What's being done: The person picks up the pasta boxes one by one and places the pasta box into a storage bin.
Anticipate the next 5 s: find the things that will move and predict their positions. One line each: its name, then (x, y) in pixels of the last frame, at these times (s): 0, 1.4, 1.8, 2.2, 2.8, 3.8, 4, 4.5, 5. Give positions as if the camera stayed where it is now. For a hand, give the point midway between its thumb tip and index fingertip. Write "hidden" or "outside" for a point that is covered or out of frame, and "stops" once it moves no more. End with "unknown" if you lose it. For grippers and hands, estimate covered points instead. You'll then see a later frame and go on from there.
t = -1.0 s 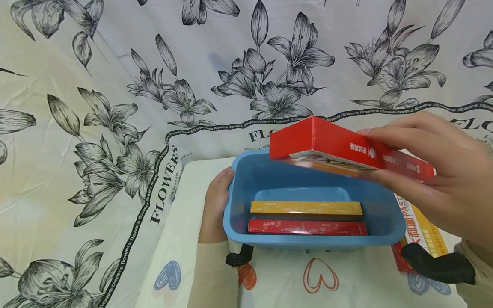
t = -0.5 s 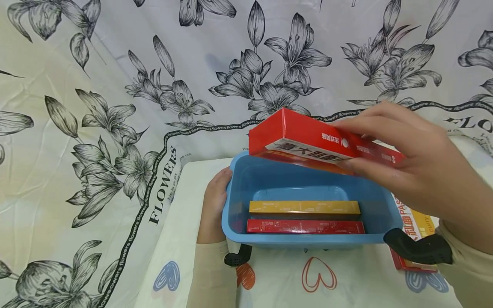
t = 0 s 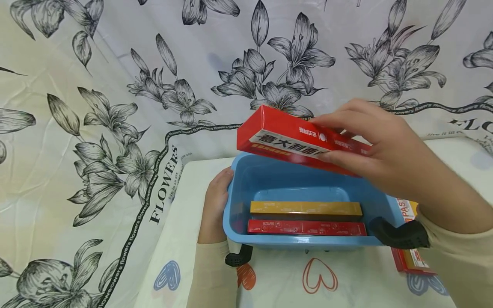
red pasta box: (304, 144) (278, 141) (279, 148) (282, 157) (288, 169) (293, 185) (295, 185) (297, 189) (297, 194)
right hand: (312, 141) (277, 133) (274, 141) (273, 150) (272, 164) (275, 182) (275, 184) stops

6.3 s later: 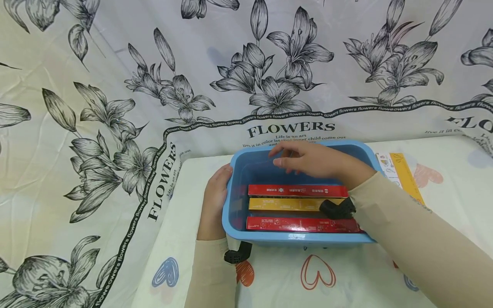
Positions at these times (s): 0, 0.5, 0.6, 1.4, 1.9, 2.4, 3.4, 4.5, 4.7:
right hand: (267, 161) (273, 147) (275, 144) (296, 125) (319, 123) (338, 127) (377, 142) (404, 154) (410, 157)

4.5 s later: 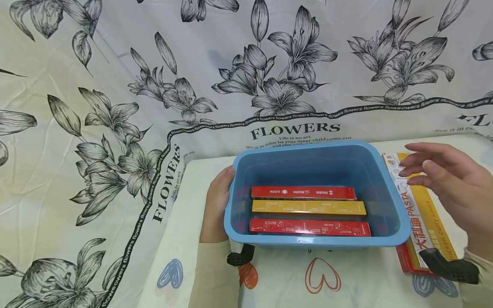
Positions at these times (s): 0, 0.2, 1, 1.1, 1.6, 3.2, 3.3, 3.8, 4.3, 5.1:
right hand: (411, 157) (417, 159) (429, 162) (432, 162) (441, 162) (425, 167) stops

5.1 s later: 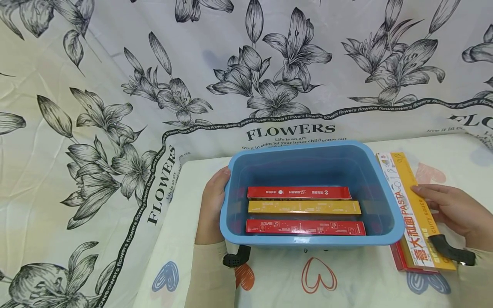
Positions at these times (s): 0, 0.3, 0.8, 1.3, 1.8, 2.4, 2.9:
yellow and white pasta box: (410, 207) (410, 207) (410, 206) (413, 204) (418, 200) (421, 195) (425, 192)
right hand: (411, 187) (412, 187) (413, 185) (419, 182) (426, 177) (425, 173) (431, 171)

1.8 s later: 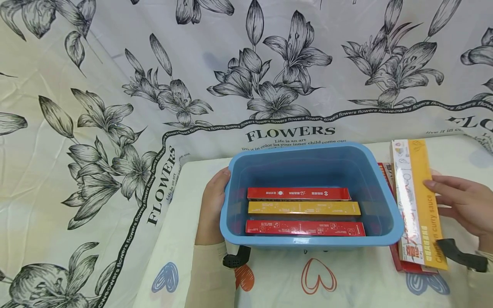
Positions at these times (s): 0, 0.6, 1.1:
yellow and white pasta box: (417, 202) (420, 196) (424, 194)

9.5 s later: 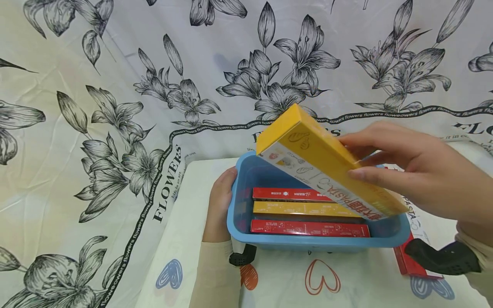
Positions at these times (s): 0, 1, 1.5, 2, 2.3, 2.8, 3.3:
yellow and white pasta box: (331, 169) (312, 190) (306, 201) (304, 205) (303, 206) (301, 209) (302, 215)
right hand: (336, 159) (296, 179) (285, 191) (281, 195) (280, 199) (279, 204) (280, 210)

